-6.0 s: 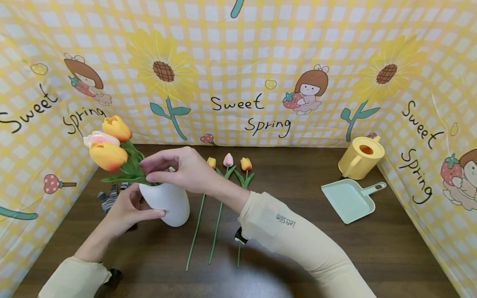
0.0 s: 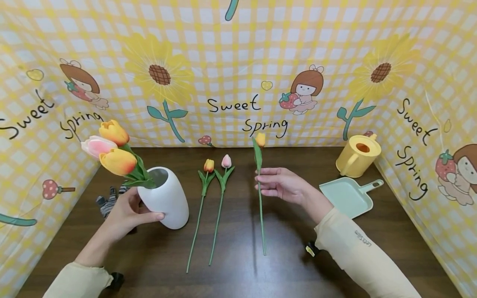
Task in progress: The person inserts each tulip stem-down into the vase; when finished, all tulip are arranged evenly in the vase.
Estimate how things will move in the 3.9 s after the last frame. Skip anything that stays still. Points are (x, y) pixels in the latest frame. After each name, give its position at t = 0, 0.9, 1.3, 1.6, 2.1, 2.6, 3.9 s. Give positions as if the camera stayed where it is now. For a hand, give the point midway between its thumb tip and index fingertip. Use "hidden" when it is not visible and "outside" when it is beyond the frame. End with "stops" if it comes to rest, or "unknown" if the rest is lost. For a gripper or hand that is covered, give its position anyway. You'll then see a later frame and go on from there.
orange-yellow tulip: (259, 175) (274, 160) (277, 154) (278, 146) (266, 132) (245, 122) (184, 122)
right hand: (249, 177) (262, 162) (267, 154) (268, 146) (247, 137) (227, 130) (171, 135)

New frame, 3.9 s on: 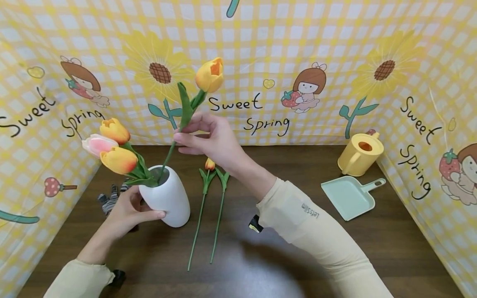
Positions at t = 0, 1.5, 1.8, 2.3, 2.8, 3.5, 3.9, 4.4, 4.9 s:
orange-yellow tulip: (185, 120) (155, 132) (154, 133) (153, 136) (149, 144) stops
right hand: (172, 134) (152, 151) (151, 153) (150, 155) (152, 153) (198, 155) (216, 175) (219, 191) (215, 196)

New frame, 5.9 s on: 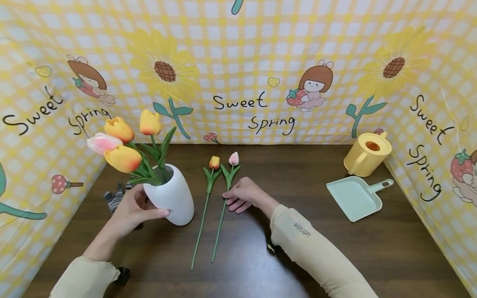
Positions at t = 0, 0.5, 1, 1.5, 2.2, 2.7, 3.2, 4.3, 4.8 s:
pink tulip: (228, 190) (228, 190) (229, 191) (233, 182) (253, 159) (278, 156) (284, 149) (254, 133) (243, 131)
right hand: (217, 196) (217, 196) (218, 196) (224, 186) (241, 161) (264, 159) (270, 152) (234, 138) (219, 140)

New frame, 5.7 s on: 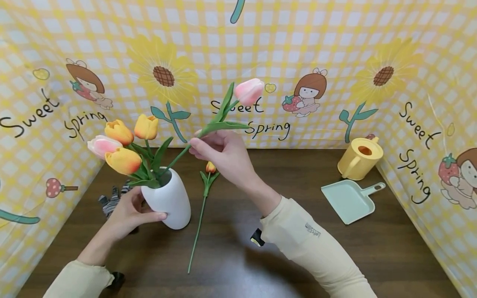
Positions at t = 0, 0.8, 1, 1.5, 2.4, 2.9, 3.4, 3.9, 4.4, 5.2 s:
pink tulip: (209, 130) (182, 129) (173, 130) (165, 133) (165, 140) (166, 142) stops
right hand: (185, 142) (167, 146) (161, 146) (157, 149) (159, 154) (161, 156) (183, 157) (193, 182) (200, 201) (197, 207)

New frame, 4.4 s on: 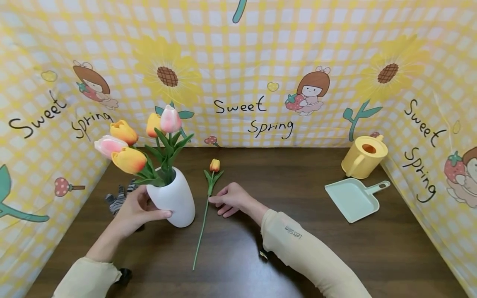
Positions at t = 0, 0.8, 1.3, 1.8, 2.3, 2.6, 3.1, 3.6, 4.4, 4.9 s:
orange-yellow tulip: (209, 197) (210, 197) (212, 196) (216, 196) (229, 188) (238, 178) (260, 167) (276, 153) (283, 132) (269, 128)
right hand: (204, 199) (201, 205) (203, 204) (208, 201) (221, 190) (228, 183) (246, 174) (263, 157) (265, 136) (248, 134)

